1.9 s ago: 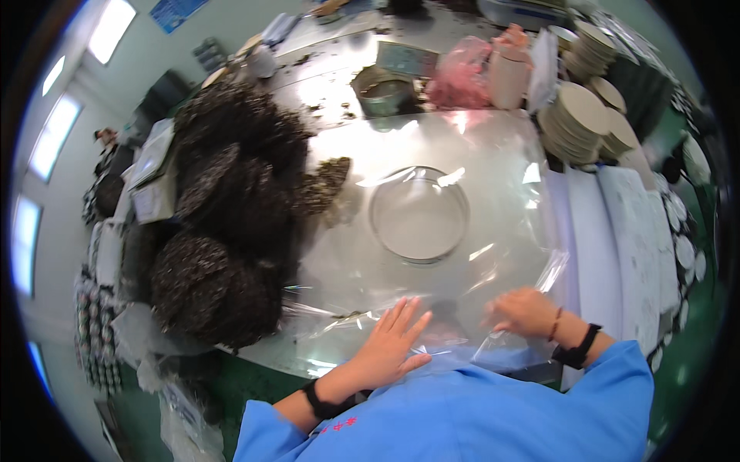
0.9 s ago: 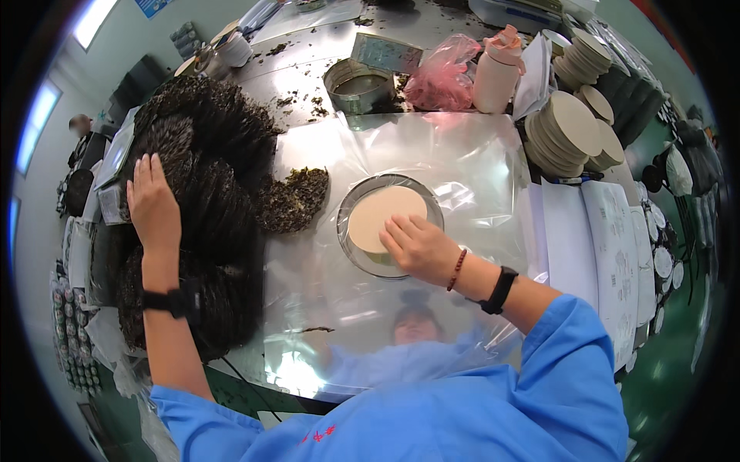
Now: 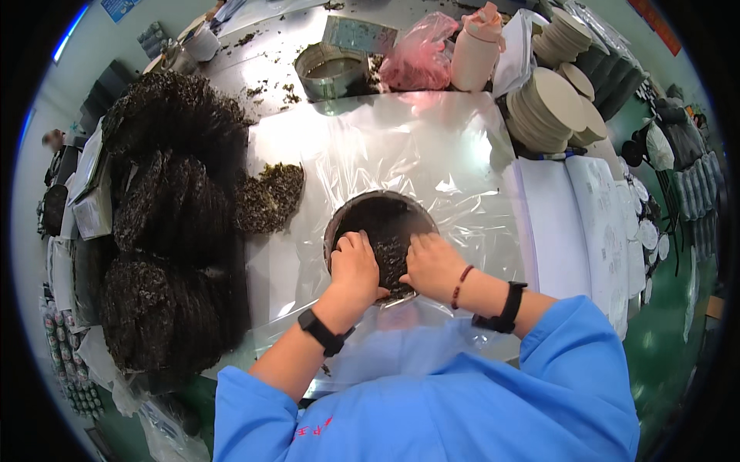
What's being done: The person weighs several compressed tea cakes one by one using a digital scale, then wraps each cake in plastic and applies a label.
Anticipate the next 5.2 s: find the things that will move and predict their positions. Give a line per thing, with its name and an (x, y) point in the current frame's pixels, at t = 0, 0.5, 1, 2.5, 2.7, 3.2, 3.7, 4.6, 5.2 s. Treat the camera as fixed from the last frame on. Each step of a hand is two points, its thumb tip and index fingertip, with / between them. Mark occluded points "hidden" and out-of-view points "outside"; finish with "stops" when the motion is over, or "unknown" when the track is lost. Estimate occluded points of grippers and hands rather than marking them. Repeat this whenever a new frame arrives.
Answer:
round metal ring mold: (382, 245) (409, 302) stops
dark round pressed cake: (383, 246) (381, 261) (381, 261) hidden hidden hidden hidden hidden hidden
dark round pressed cake: (141, 202) (141, 202) (145, 199) (393, 253) (394, 248) (396, 254) (401, 248) (396, 247) (390, 263)
left hand: (379, 293)/(356, 232) (314, 279)/(285, 244) (151, 207)/(142, 198) (422, 269)/(411, 259) (423, 259)/(411, 233) (434, 277)/(424, 231) (438, 275)/(429, 225) (394, 336)/(412, 293) (410, 275)/(398, 228)
right hand: (405, 275)/(413, 261) (328, 245)/(329, 229) (319, 223)/(301, 211) (414, 207)/(425, 201) (417, 211)/(420, 206) (419, 199)/(423, 185) (483, 315)/(489, 289) (390, 311)/(387, 274) (456, 293)/(463, 271)

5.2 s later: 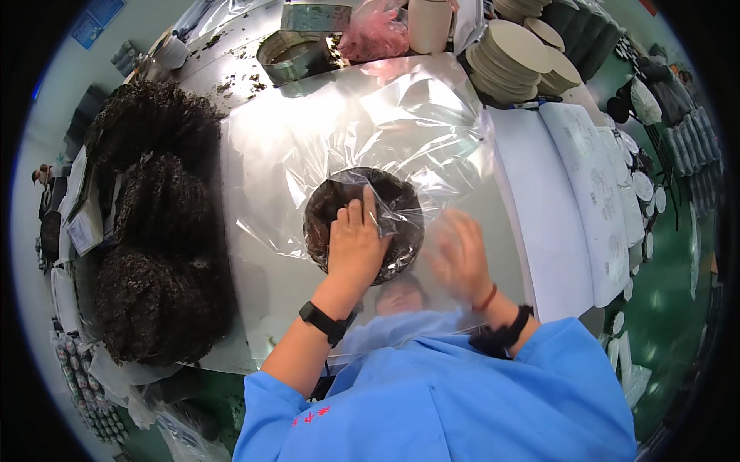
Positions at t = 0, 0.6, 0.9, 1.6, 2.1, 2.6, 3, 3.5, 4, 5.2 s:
round metal ring mold: (364, 226) (364, 226) (364, 226) (364, 226) (364, 226) (364, 226) (364, 226) (364, 226) (364, 226) (382, 269)
clear plastic wrapping sheet: (368, 191) (350, 250) (364, 239) (383, 255) (364, 254) (363, 245) (362, 246) (376, 249) (382, 256) (377, 261)
dark round pressed cake: (364, 225) (386, 260) (389, 259) (382, 258) (367, 256) (369, 249) (369, 251) (378, 252) (380, 258) (383, 266)
round white printed label: hidden hidden hidden hidden hidden (606, 258) (609, 250) (657, 291) (382, 255) (382, 267)
left hand: (386, 236)/(365, 188) (385, 353)/(388, 329) (364, 279)/(344, 194) (387, 260)/(390, 215) (375, 255)/(388, 225) (385, 270)/(387, 220) (384, 269)/(387, 221) (376, 251)/(386, 224) (385, 286)/(393, 259) (324, 249)/(347, 239)
right hand: (430, 246)/(435, 222) (412, 258)/(399, 240) (414, 258)/(405, 239) (390, 278)/(382, 250) (375, 209)/(385, 198) (581, 277)/(593, 263) (590, 265)/(593, 267) (669, 302)/(665, 297) (405, 301)/(385, 275) (385, 213)/(388, 176)

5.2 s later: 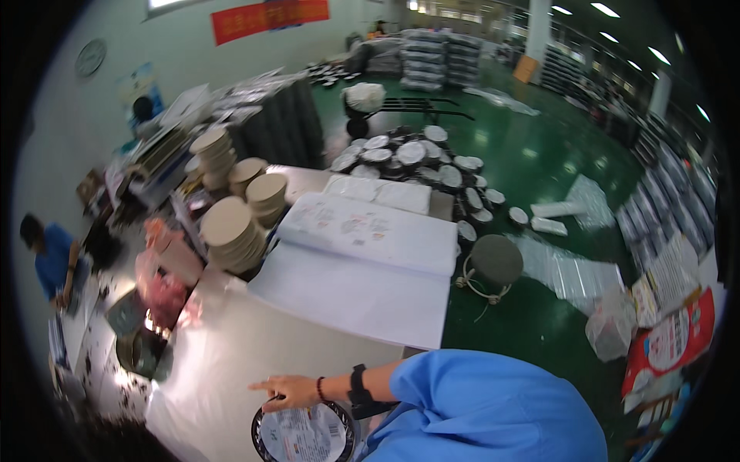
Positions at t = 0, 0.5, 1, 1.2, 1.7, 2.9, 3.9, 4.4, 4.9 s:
round metal ring mold: (308, 434) (307, 416) (307, 416) (307, 416) (321, 455) (259, 413) stops
clear plastic wrapping sheet: (303, 432) (286, 165) hidden hidden hidden hidden hidden hidden hidden
dark round pressed cake: (303, 433) (286, 165) hidden hidden hidden hidden hidden hidden hidden
round white printed label: (303, 434) (281, 164) hidden hidden hidden hidden hidden hidden hidden
clear plastic wrapping sheet: hidden hidden (308, 368) (309, 367) (273, 411) (258, 405) stops
beige cardboard disc: (225, 221) (225, 221) (225, 221) (225, 221) (225, 221) (232, 212) (205, 431) hidden hidden
dark round pressed cake: hidden hidden hidden hidden hidden hidden outside (255, 412) (269, 410)
left hand: (263, 456)/(271, 439) (313, 416)/(302, 405) (316, 421)/(306, 413) (315, 426)/(308, 418) outside unknown
right hand: (262, 411)/(249, 387) (307, 252)/(307, 227) (367, 425)/(363, 416) (366, 424)/(365, 415) (289, 397)/(287, 392) (245, 219)/(240, 217) (222, 337)/(203, 327) (284, 413)/(246, 403) (287, 436)/(252, 425)

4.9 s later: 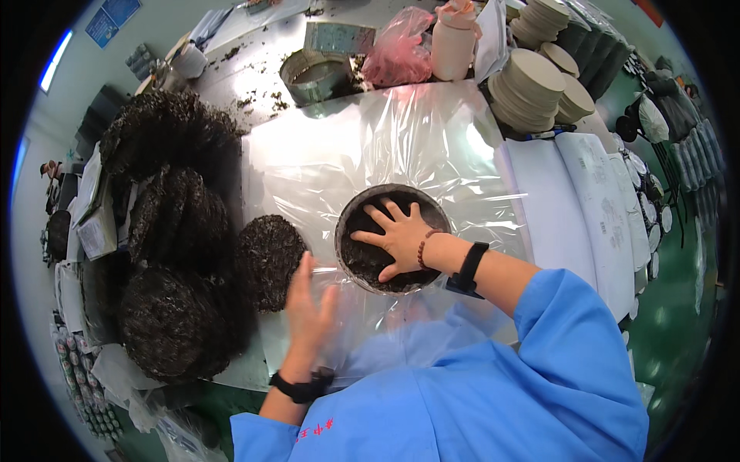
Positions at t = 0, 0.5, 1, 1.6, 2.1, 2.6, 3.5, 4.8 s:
clear plastic wrapping sheet: (395, 231) (395, 231) (395, 231) (395, 231) (395, 231) (395, 231) (382, 179) (375, 271)
dark round pressed cake: (272, 262) (262, 228) (395, 242) (392, 242) (389, 238) (389, 240) (390, 244) (411, 283)
left hand: (335, 293)/(301, 252) (265, 286)/(251, 259) (410, 242)/(399, 232) (426, 266)/(417, 217) (422, 255)/(416, 218) (385, 252)/(393, 201) (350, 296)/(334, 247) (387, 361)/(394, 338)
right hand: (380, 277)/(361, 235) (411, 231)/(424, 217) (401, 190)/(409, 182) (404, 188)/(410, 174) (423, 255)/(427, 248) (530, 217)/(532, 216) (371, 298)/(378, 267) (427, 292)/(419, 272)

